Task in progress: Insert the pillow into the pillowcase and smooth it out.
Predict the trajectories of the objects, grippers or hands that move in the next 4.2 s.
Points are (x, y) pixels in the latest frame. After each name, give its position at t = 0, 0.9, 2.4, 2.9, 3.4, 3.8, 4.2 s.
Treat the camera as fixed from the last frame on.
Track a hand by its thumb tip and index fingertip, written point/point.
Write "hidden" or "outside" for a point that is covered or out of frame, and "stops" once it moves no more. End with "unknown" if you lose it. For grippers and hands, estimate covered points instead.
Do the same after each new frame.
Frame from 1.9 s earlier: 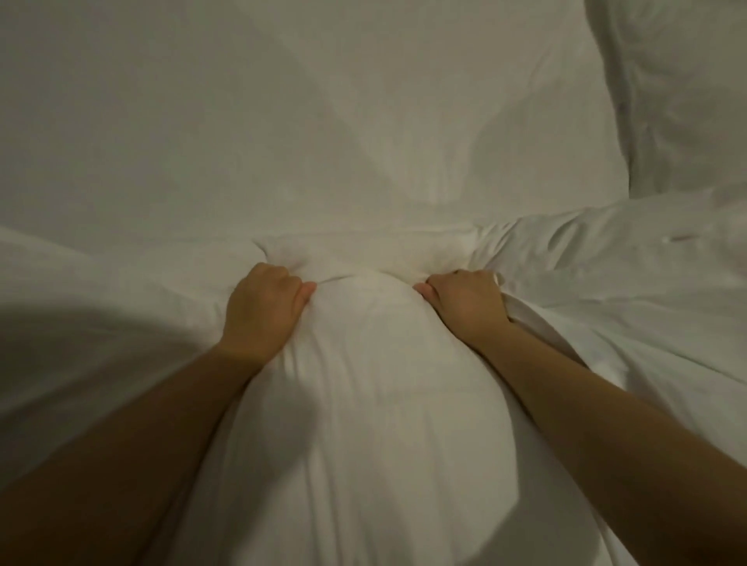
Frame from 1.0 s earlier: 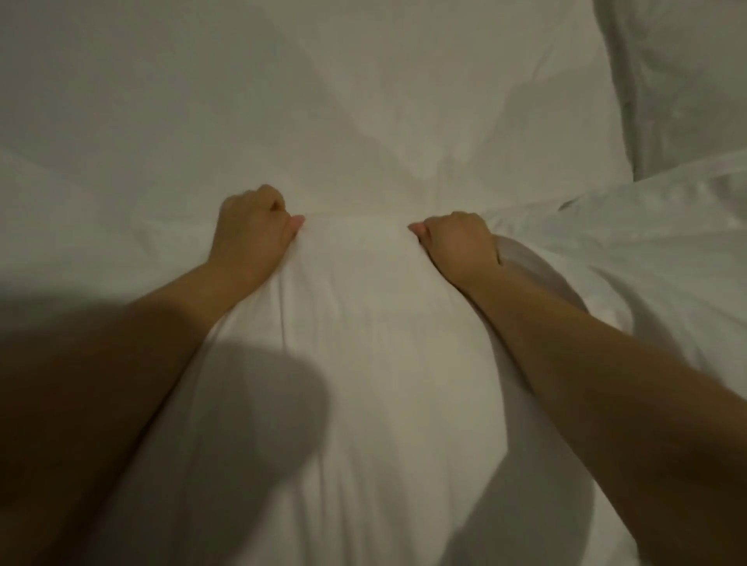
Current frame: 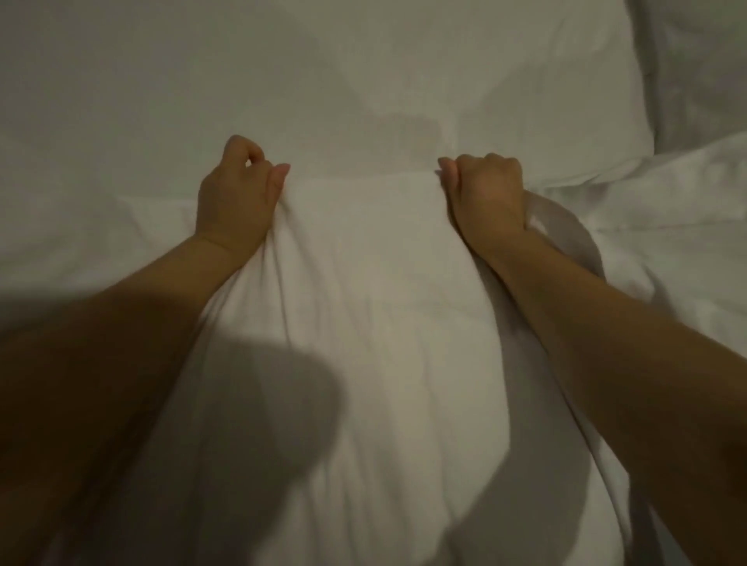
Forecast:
folded white duvet: (373, 362) (402, 402) (199, 478) outside (460, 558) (646, 547) (737, 343)
left hand: (279, 159)/(260, 171) (365, 329)/(345, 276) outside (19, 491)/outside outside/(611, 507) outside outside
right hand: (443, 154)/(460, 184) (390, 297)/(411, 246) outside (4, 464)/(32, 374) outside/(738, 534) outside outside

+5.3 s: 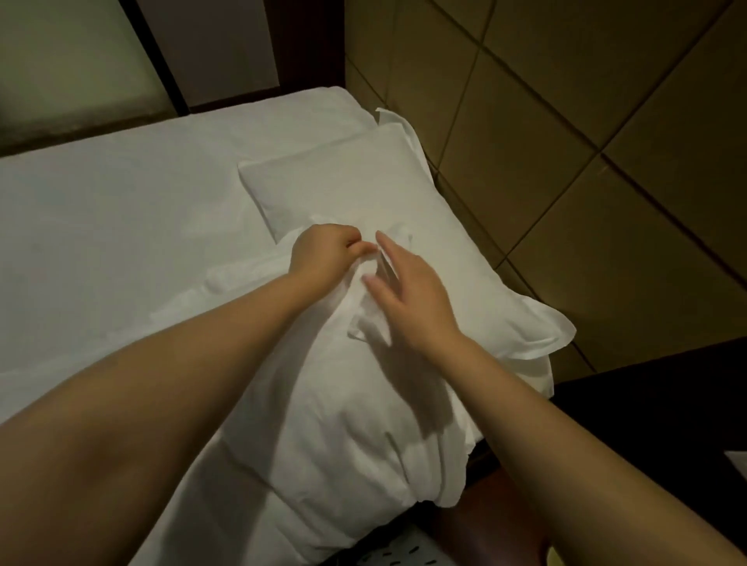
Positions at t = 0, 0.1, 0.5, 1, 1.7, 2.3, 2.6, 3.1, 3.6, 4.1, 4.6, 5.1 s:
folded white duvet: (280, 420) (287, 412) (276, 396) (287, 395) (275, 356) (316, 433) (339, 443) (336, 444) (330, 443) (289, 402) (100, 517) outside
left hand: (371, 238)/(355, 256) (365, 227)/(354, 243) (345, 184)/(329, 202) (317, 233)/(300, 248) (458, 421)/(468, 398) (453, 452)/(447, 431) (491, 447)/(462, 420) (490, 436)/(461, 419) (481, 444)/(458, 423) (441, 398)/(442, 386) (81, 547)/(90, 498) outside
right hand: (362, 267)/(375, 227) (335, 307)/(361, 246) (424, 224)/(411, 225) (395, 248)/(404, 252) (457, 430)/(471, 421) (432, 468)/(427, 464) (462, 463)/(459, 469) (466, 444)/(453, 444) (477, 431)/(459, 437) (432, 410)/(448, 387) (89, 498)/(97, 450) outside

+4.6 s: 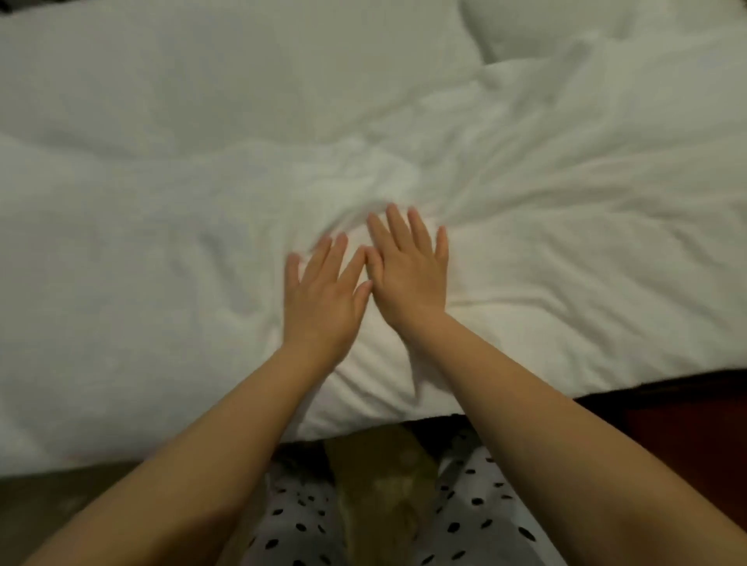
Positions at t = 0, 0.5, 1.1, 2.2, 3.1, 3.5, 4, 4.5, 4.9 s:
folded white duvet: (373, 268) (183, 317) (76, 302) (53, 310) (95, 279) (36, 267) (42, 275) (67, 299) (169, 296)
left hand: (366, 282)/(359, 253) (73, 355)/(66, 316) outside outside/(7, 450) (17, 300)/(70, 308) (34, 267)/(58, 268) (19, 220)/(34, 234) outside (78, 209)/(71, 165)
right hand: (372, 244)/(376, 208) (129, 297)/(163, 257) outside (24, 319)/(34, 281) (25, 273)/(34, 231) outside/(7, 196) outside/(20, 216) (4, 274)/(19, 238) (179, 221)/(218, 187)

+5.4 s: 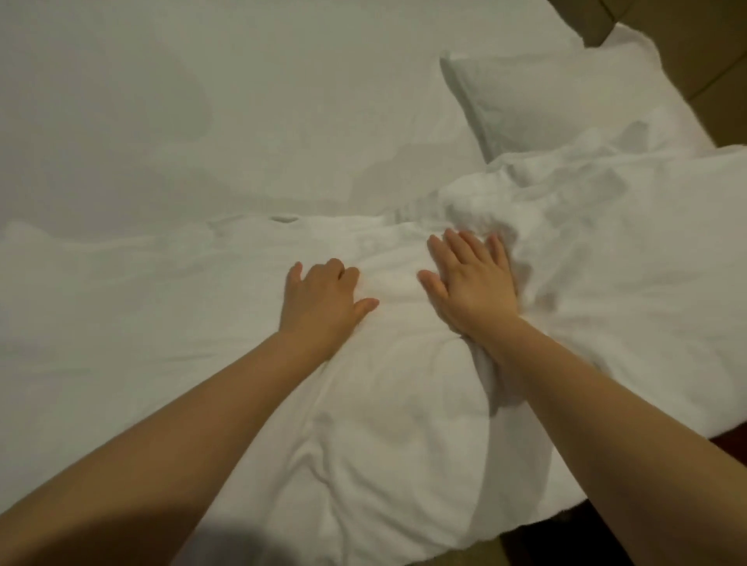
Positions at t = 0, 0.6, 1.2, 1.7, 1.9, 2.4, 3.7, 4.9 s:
folded white duvet: (385, 362) (425, 338) (430, 308) (542, 330) (521, 333) (633, 295) (716, 346) (612, 309)
left hand: (372, 294)/(353, 273) (458, 233)/(443, 229) (407, 222)/(399, 217) (584, 238)/(573, 212) (539, 255)/(530, 231) (708, 291)/(713, 260) outside/(712, 390) outside
right hand: (423, 270)/(432, 236) (529, 222)/(556, 208) (489, 193)/(495, 177) (616, 225)/(636, 201) (561, 251)/(578, 225) (725, 353)/(717, 349) outside (717, 413)/(726, 396)

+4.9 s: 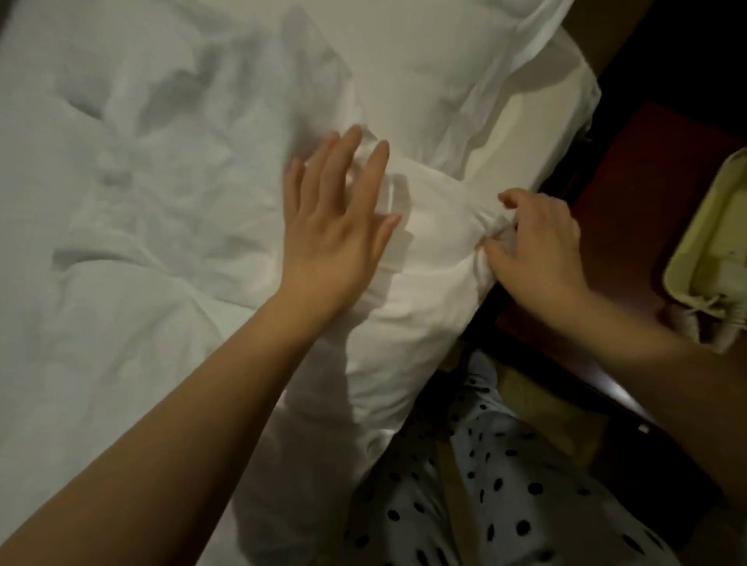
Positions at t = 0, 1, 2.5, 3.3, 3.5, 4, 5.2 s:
folded white duvet: (198, 315) outside outside outside outside outside (61, 519)
left hand: (391, 199)/(370, 145) outside outside outside outside outside (51, 362)/(51, 383)
right hand: (487, 236)/(493, 202) outside outside outside outside/(45, 540) (26, 388)/(43, 341) (67, 310)/(90, 305)

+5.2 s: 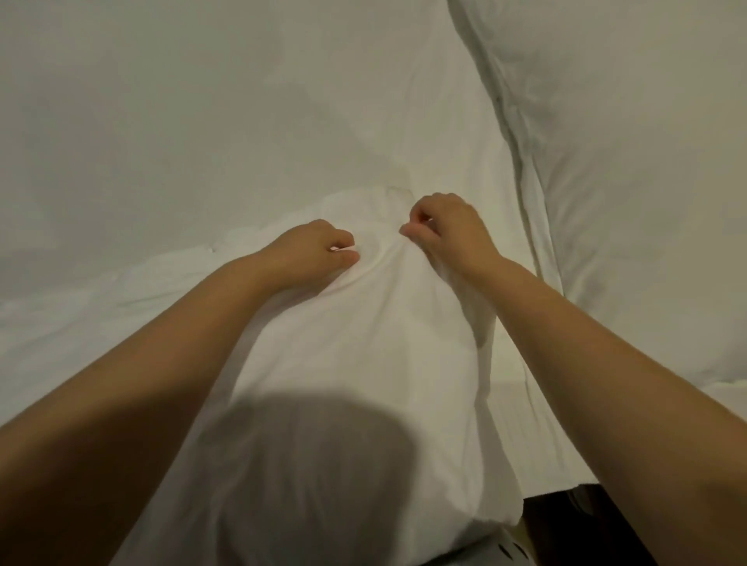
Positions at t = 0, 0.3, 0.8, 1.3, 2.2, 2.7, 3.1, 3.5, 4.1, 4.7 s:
folded white duvet: (268, 397) (271, 396) (249, 413) (240, 408) (223, 370) (269, 360) (243, 373) (250, 358) (277, 374) (306, 411)
left hand: (354, 251)/(337, 268) (359, 265)/(338, 274) (360, 305)/(346, 306) (354, 242)/(334, 252) (266, 157)/(252, 163) (298, 222)/(294, 220) (305, 234)/(313, 209) (339, 283)/(341, 253) (444, 430)/(455, 395) (433, 418)/(436, 379)
right hand: (400, 221)/(412, 230) (403, 254)/(421, 264) (422, 319)/(419, 311) (428, 222)/(440, 225) (314, 153)/(349, 154) (354, 193)/(363, 165) (333, 222)/(337, 201) (345, 328)/(353, 295) (465, 457)/(492, 442) (465, 489)/(468, 498)

